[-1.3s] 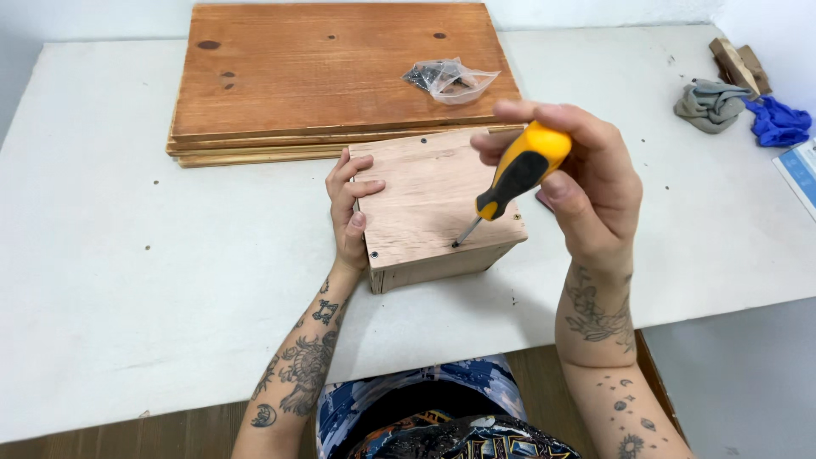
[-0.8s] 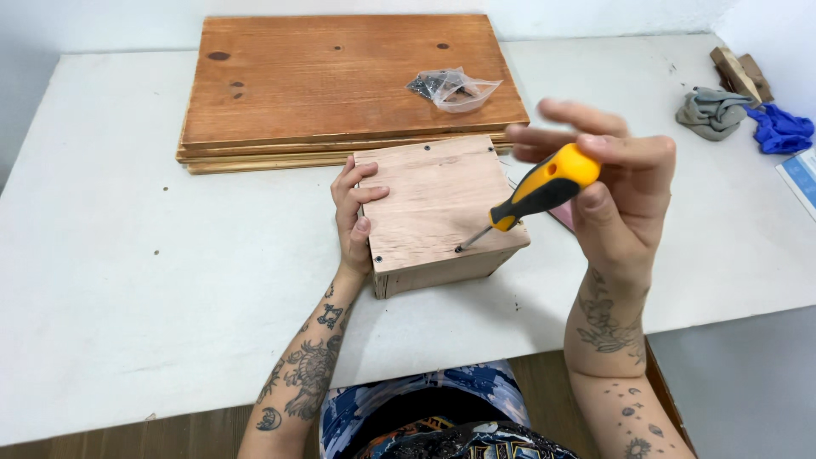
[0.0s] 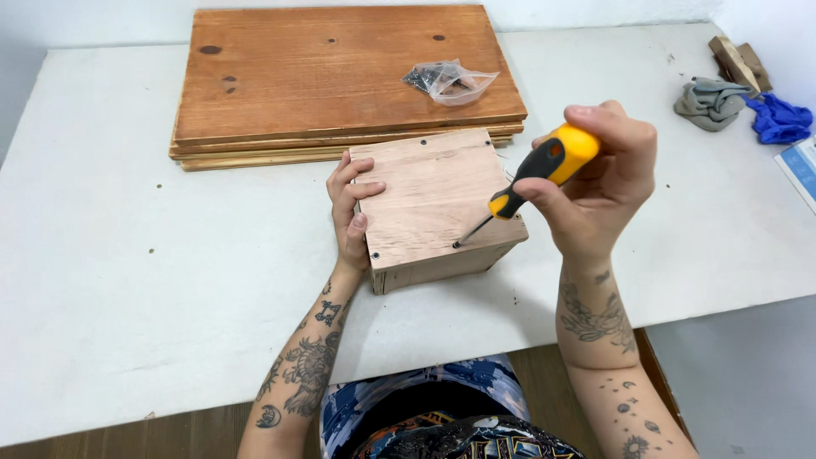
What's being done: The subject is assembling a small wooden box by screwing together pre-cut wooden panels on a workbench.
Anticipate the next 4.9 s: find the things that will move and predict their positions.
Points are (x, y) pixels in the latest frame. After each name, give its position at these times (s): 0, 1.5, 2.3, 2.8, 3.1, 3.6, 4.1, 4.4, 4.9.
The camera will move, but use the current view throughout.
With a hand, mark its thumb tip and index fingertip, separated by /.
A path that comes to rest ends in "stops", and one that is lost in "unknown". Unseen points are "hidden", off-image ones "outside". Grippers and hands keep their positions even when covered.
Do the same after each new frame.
yellow and black screwdriver: (530, 180) (519, 178) (523, 176) (519, 190) (519, 191) (521, 208) (505, 192) (513, 196) (530, 238)
right hand: (524, 187)/(579, 118) (535, 168)/(567, 126) (494, 179)/(565, 123) (489, 197)/(567, 138) (539, 217)/(548, 188) (557, 172)/(524, 199) (582, 123)/(554, 159) (575, 116)/(550, 158) (639, 225)/(607, 228)

